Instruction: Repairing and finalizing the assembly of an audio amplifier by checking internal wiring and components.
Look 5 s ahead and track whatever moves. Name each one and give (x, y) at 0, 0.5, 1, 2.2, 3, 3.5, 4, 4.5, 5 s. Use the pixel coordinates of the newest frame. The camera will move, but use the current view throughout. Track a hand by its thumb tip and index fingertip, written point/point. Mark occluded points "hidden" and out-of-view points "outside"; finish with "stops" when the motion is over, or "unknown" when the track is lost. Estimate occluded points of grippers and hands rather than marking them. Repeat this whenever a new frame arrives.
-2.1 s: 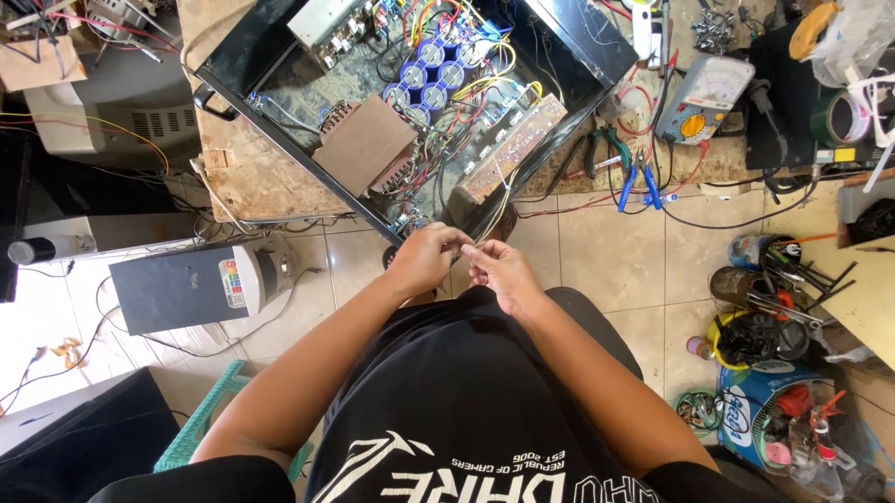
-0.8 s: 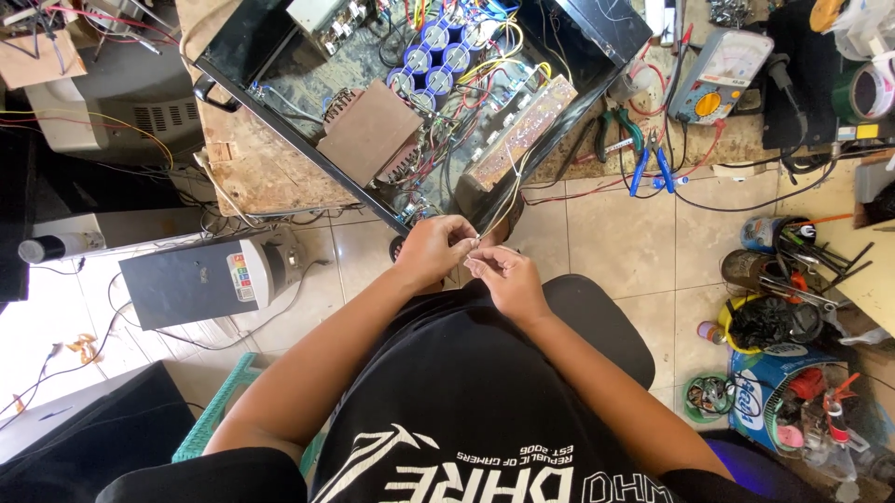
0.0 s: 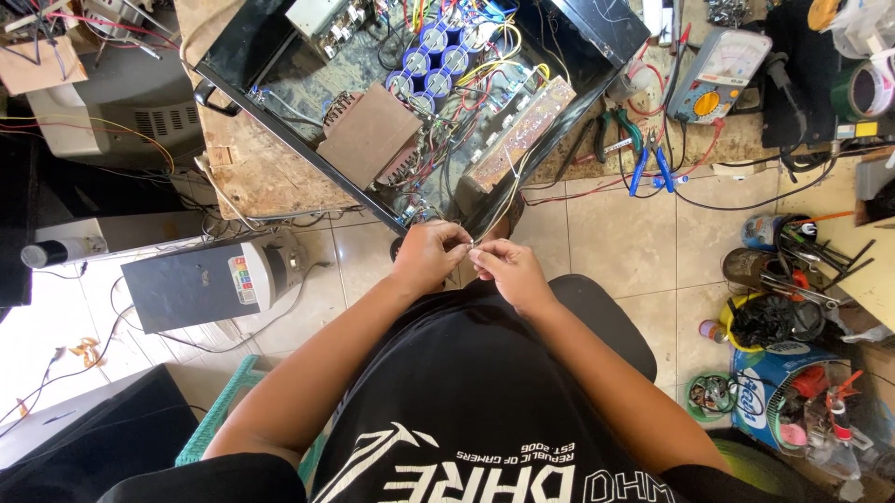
thin pale yellow wires: (501, 211) (501, 203) (501, 206) (501, 202) (502, 201) (499, 195) (480, 214) stops
left hand: (466, 250)/(469, 245) (467, 253)/(470, 246) (471, 254)/(470, 246) (465, 258)/(464, 250) (465, 251)/(456, 254) (466, 248)/(464, 239) (470, 233)/(464, 225) stops
right hand: (472, 255)/(469, 253) (471, 248)/(473, 240) (474, 246)/(472, 239) (470, 247)/(468, 241) (465, 245)/(463, 245) (483, 232)/(479, 230) (490, 200)/(488, 201) (492, 201)/(492, 204) (482, 222)/(481, 213)

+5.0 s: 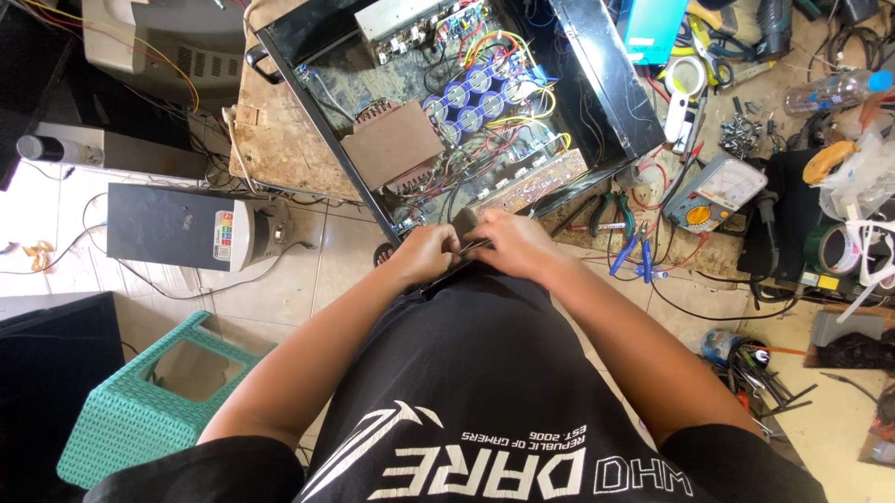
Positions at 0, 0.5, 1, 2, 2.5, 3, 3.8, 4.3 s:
blue-handled cutting pliers: (633, 253) (633, 253) (633, 253) (630, 248) (482, 255) (478, 252) (578, 219) (644, 188)
thin pale yellow wires: (471, 246) (524, 221) (497, 240) (482, 244) (460, 251) (458, 249) (484, 239) (528, 214)
left hand: (458, 261)/(456, 254) (452, 264)/(449, 251) (454, 261)/(455, 254) (448, 249)/(447, 242) (447, 245)/(449, 242) (447, 246)/(449, 243) (326, 335)/(322, 304) (520, 220)/(490, 233)
right hand: (473, 252)/(475, 244) (445, 246)/(458, 246) (591, 220)/(590, 222) (613, 262)/(623, 253) (482, 263)/(484, 244) (480, 262)/(482, 245) (573, 232)/(592, 225) (637, 209)/(655, 199)

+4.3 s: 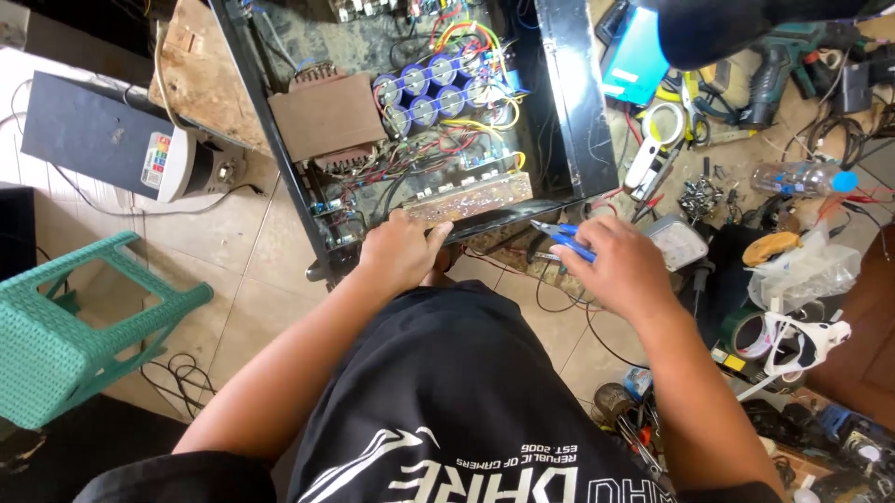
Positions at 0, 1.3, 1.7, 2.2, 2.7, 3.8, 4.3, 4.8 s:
blue-handled cutting pliers: (568, 239) (510, 249) (510, 253) (579, 279) (657, 227) (660, 186) stops
thin pale yellow wires: (459, 229) (503, 226) (504, 228) (475, 236) (455, 245) hidden hidden hidden
left hand: (447, 234)/(417, 237) (471, 248)/(476, 239) (475, 251)/(480, 240) (440, 261)/(432, 270) (304, 320)/(297, 335) (398, 247)/(400, 258) (390, 251)/(392, 239) (399, 254)/(396, 246)
right hand: (559, 256)/(581, 251) (505, 261)/(523, 253) (505, 264)/(525, 259) (569, 281)/(580, 287) (638, 229)/(659, 228) (518, 126)/(542, 159) (518, 140)/(544, 161) (522, 146)/(548, 160)

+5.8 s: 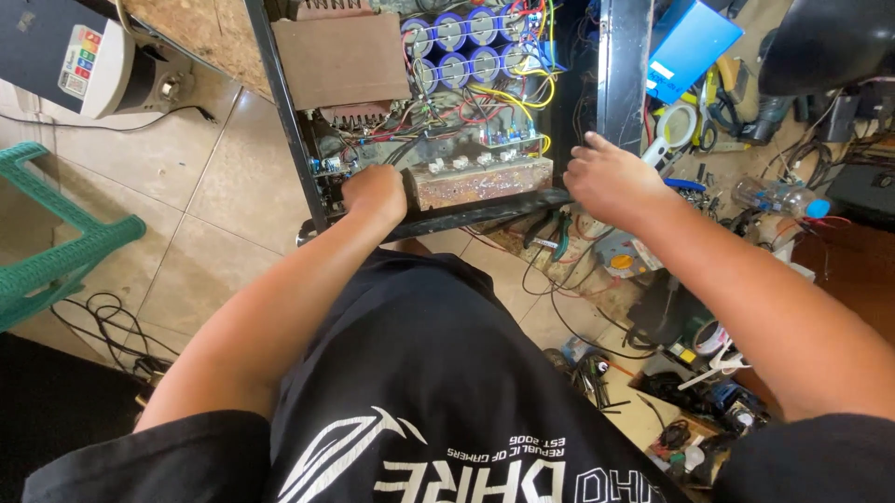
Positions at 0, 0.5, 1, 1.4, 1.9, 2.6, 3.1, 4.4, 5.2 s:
right hand: (578, 183)/(569, 179) (560, 166)/(570, 172) (563, 167)/(569, 174) (561, 158)/(566, 171) (563, 156)/(562, 171) (548, 163)/(547, 176) (543, 164)/(541, 174) (540, 167)/(540, 173) (545, 171)/(546, 175)

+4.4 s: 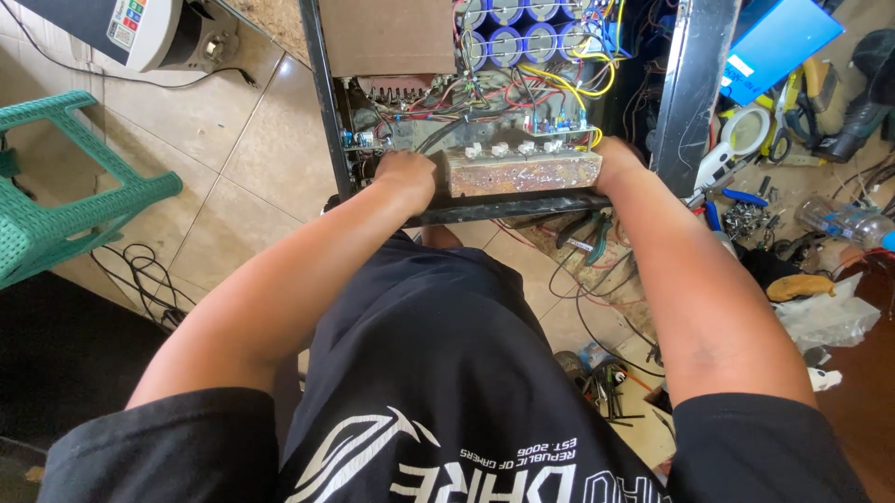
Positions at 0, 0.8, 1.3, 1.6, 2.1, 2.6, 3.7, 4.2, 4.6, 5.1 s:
left hand: (421, 179)/(417, 190) (430, 173)/(418, 190) (406, 182)/(413, 200) (421, 176)/(416, 188) (422, 178)/(413, 196) (418, 193)/(414, 190) (420, 175)/(421, 176) (419, 195)/(412, 191) (476, 214)/(439, 231) (524, 257)/(486, 213)
right hand: (583, 160)/(583, 166) (588, 165)/(589, 169) (593, 167)/(592, 172) (595, 168)/(593, 174) (598, 168)/(597, 174) (603, 160)/(597, 169) (586, 146)/(586, 161) (584, 160)/(582, 175) (615, 111)/(612, 129) (661, 171)/(654, 150)

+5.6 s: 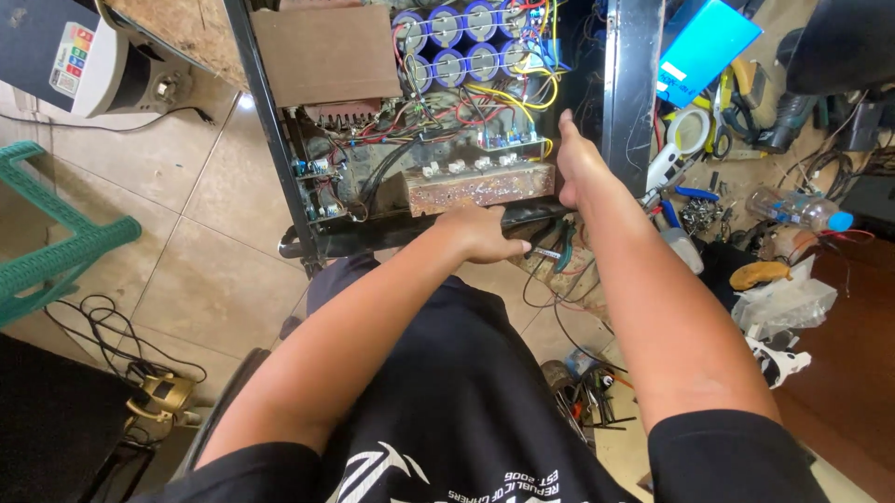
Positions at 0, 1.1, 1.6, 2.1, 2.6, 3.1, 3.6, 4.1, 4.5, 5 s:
left hand: (532, 251)/(500, 213) (532, 256)/(491, 212) (460, 273)/(457, 224) (270, 220)/(277, 196) (244, 203)/(236, 180) (219, 206)/(210, 183) (230, 210)/(217, 185) (290, 241)/(292, 214) (389, 272)/(384, 237) (246, 179)/(253, 170)
right hand: (562, 108)/(569, 143) (640, 224)/(640, 203) (543, 292)/(546, 268) (435, 258)/(451, 215) (378, 225)/(379, 216) (373, 215)/(379, 210) (371, 217)/(374, 205) (454, 137)/(457, 126) (493, 198)/(492, 184) (477, 310)/(472, 292)

